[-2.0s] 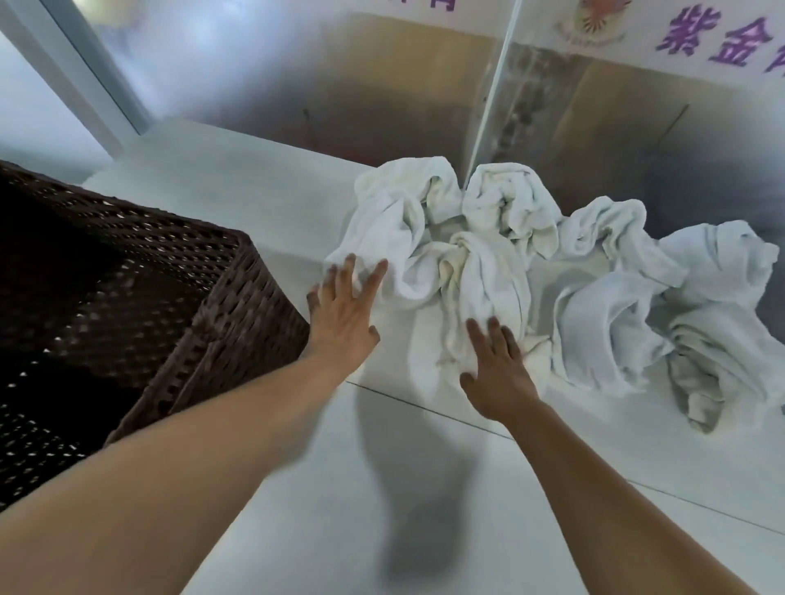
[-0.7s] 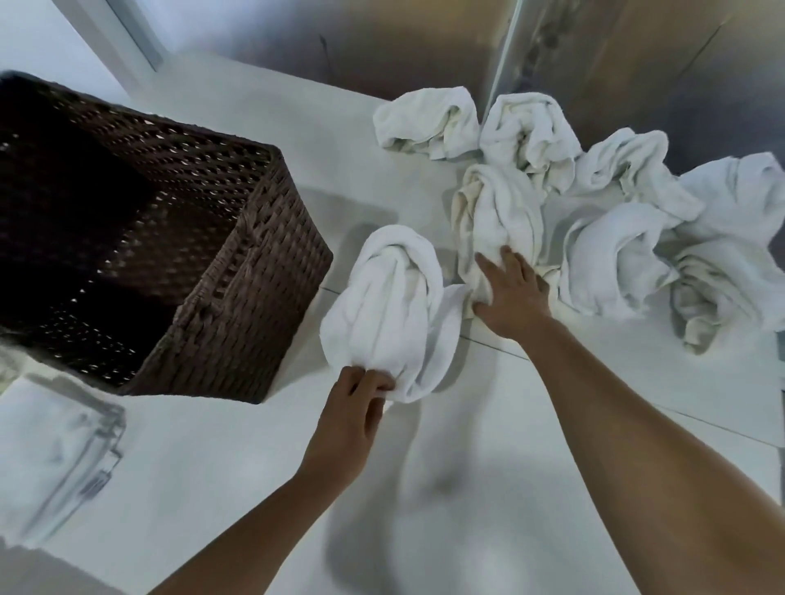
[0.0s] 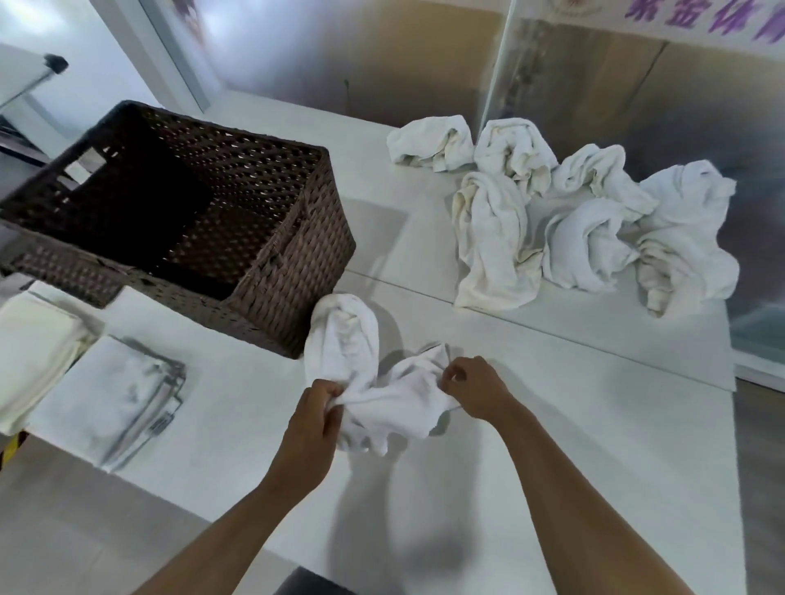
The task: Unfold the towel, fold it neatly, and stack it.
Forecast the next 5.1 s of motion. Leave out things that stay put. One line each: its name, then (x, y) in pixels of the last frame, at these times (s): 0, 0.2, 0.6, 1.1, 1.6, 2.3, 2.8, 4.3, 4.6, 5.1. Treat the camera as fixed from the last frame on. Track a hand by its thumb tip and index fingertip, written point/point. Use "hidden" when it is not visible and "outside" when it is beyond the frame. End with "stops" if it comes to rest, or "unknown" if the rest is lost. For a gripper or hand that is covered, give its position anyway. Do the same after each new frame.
white towel with embossed lettering: (372, 383) (369, 408) (332, 495) outside outside outside outside (505, 549) (510, 475) (510, 457)
left hand: (337, 408)/(345, 394) (333, 430)/(340, 422) (277, 496)/(282, 490) outside unknown
right hand: (437, 385)/(445, 387) (447, 399)/(451, 389) (425, 483)/(425, 510) outside outside outside outside outside/(774, 452) (738, 406)/(726, 398) (647, 453)/(658, 420)

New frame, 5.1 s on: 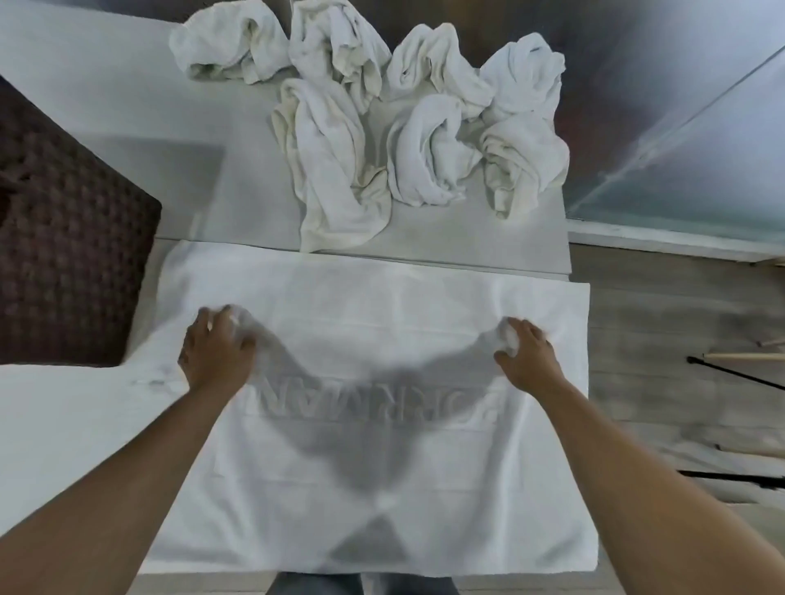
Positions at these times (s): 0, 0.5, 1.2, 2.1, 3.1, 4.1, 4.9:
white towel with embossed lettering: (374, 402) (369, 413) (425, 429) (436, 476) (268, 511) (242, 427) (246, 446)
left hand: (250, 338)/(232, 313) (378, 447)/(354, 406) outside/(570, 525) outside/(556, 562) outside (107, 565)/(87, 585) (112, 571)/(110, 559)
right hand: (501, 353)/(509, 319) (523, 373)/(517, 335) (584, 370)/(580, 344) (594, 316)/(582, 306) (238, 277)/(224, 241) (292, 445)/(288, 418) (359, 583)/(357, 591)

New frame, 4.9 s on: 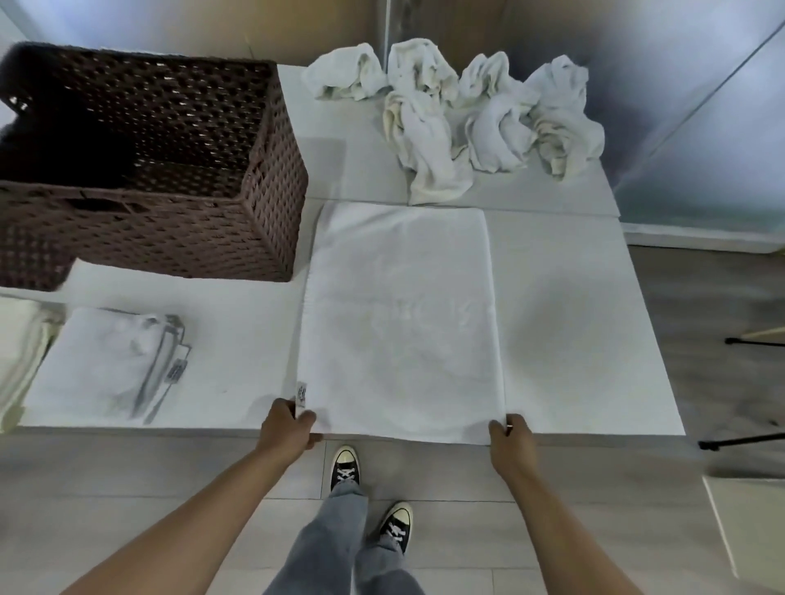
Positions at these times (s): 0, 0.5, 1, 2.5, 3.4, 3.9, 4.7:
white towel with embossed lettering: (401, 321) (407, 394) (408, 349) (396, 304) (395, 314) (404, 341) (421, 369)
left hand: (308, 415)/(301, 412) (303, 492)/(281, 467) (312, 416)/(301, 386) (379, 357)/(376, 326) (363, 348)/(375, 315) (347, 467)/(377, 404) (351, 393)/(356, 393)
right hand: (499, 428)/(498, 434) (521, 490)/(532, 476) (515, 398)/(529, 376) (456, 290)/(446, 268) (459, 391)/(460, 362) (455, 427)/(462, 392) (481, 403)/(486, 399)

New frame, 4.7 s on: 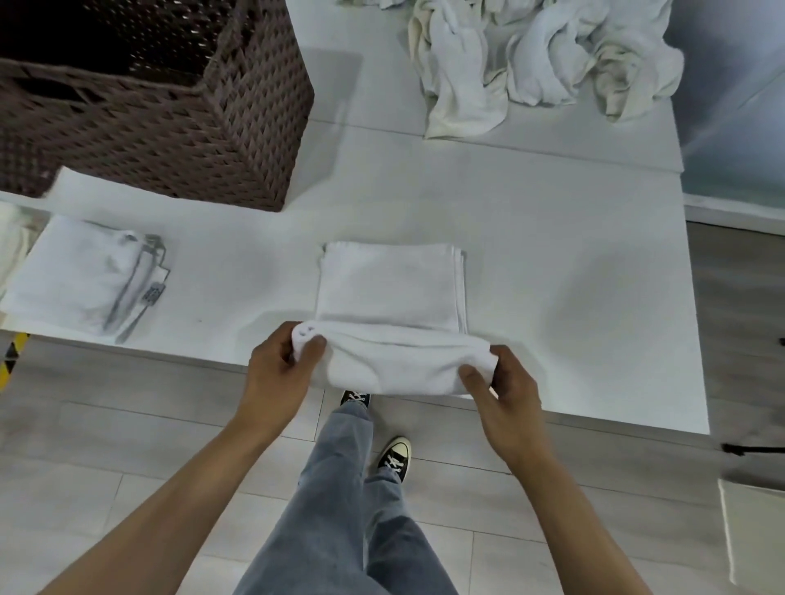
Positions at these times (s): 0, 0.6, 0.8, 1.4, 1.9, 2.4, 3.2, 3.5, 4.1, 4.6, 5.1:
white towel with embossed lettering: (392, 319) (388, 308) (385, 307) (387, 304) (357, 312) (275, 304) (247, 282) (235, 276) stops
left hand: (317, 338)/(322, 339) (330, 291)/(325, 278) (326, 295)/(319, 275) (360, 291)/(365, 261) (318, 333)/(302, 301) (275, 352)/(248, 310) (245, 292)/(243, 260) (268, 237)/(271, 210) (380, 173)/(386, 161) (451, 138)/(456, 116) (423, 148)/(427, 148)
right hand: (464, 368)/(469, 363) (447, 285)/(451, 286) (444, 280)/(450, 282) (445, 275)/(465, 271) (378, 346)/(398, 300) (298, 317)/(299, 267) (289, 255)/(290, 221) (328, 223)/(329, 189) (446, 189)/(448, 160) (494, 145)/(494, 123) (482, 164)/(484, 135)

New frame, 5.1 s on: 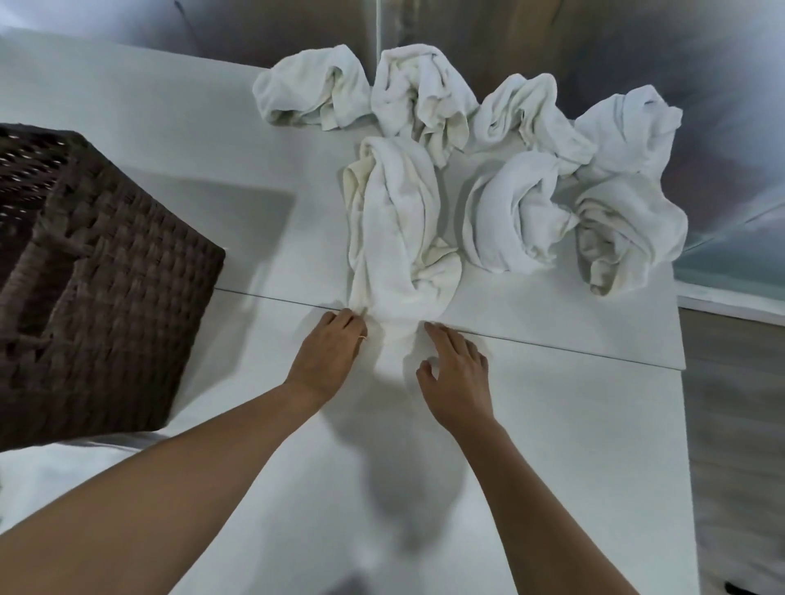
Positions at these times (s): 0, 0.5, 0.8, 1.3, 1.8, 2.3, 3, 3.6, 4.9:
cream towel: (396, 236) (372, 306) (336, 383) (264, 568) (318, 521) (268, 184) outside outside outside
left hand: (353, 339)/(357, 339) (326, 444)/(332, 439) (209, 505)/(215, 510) outside unknown
right hand: (427, 363)/(431, 322) (409, 398)/(415, 377) (403, 485)/(394, 488) outside outside unknown

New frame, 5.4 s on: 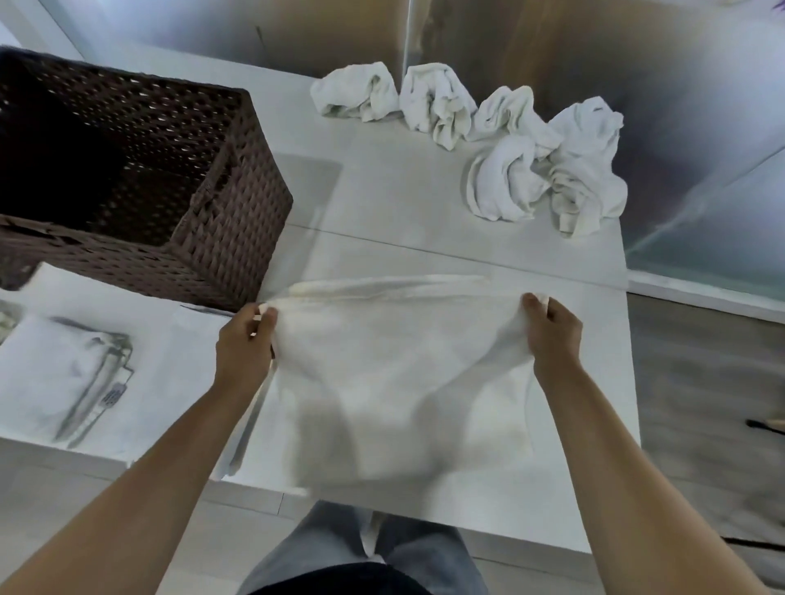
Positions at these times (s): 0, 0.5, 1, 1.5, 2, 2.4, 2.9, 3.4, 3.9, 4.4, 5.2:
cream towel: (402, 378) (404, 360) (401, 369) (399, 396) (413, 446) (424, 436) (426, 396) (419, 393) (421, 399) (421, 416) (432, 438)
left hand: (271, 307)/(274, 319) (287, 285)/(286, 289) (312, 429)/(307, 392) (292, 463)/(278, 461) (278, 496)/(271, 498) (276, 447)/(286, 445) (325, 332)/(329, 337) (389, 451)/(401, 419) (401, 442)/(393, 408) (393, 487)/(403, 453) (395, 517)/(396, 494)
right hand: (528, 302)/(530, 326) (505, 273)/(505, 290) (492, 385)/(505, 363) (500, 475)/(505, 472) (510, 550)/(520, 546) (561, 500)/(557, 498) (555, 408)/(544, 404) (493, 427)/(495, 402) (461, 480)/(470, 468) (416, 538)/(428, 491) (451, 534)/(465, 521)

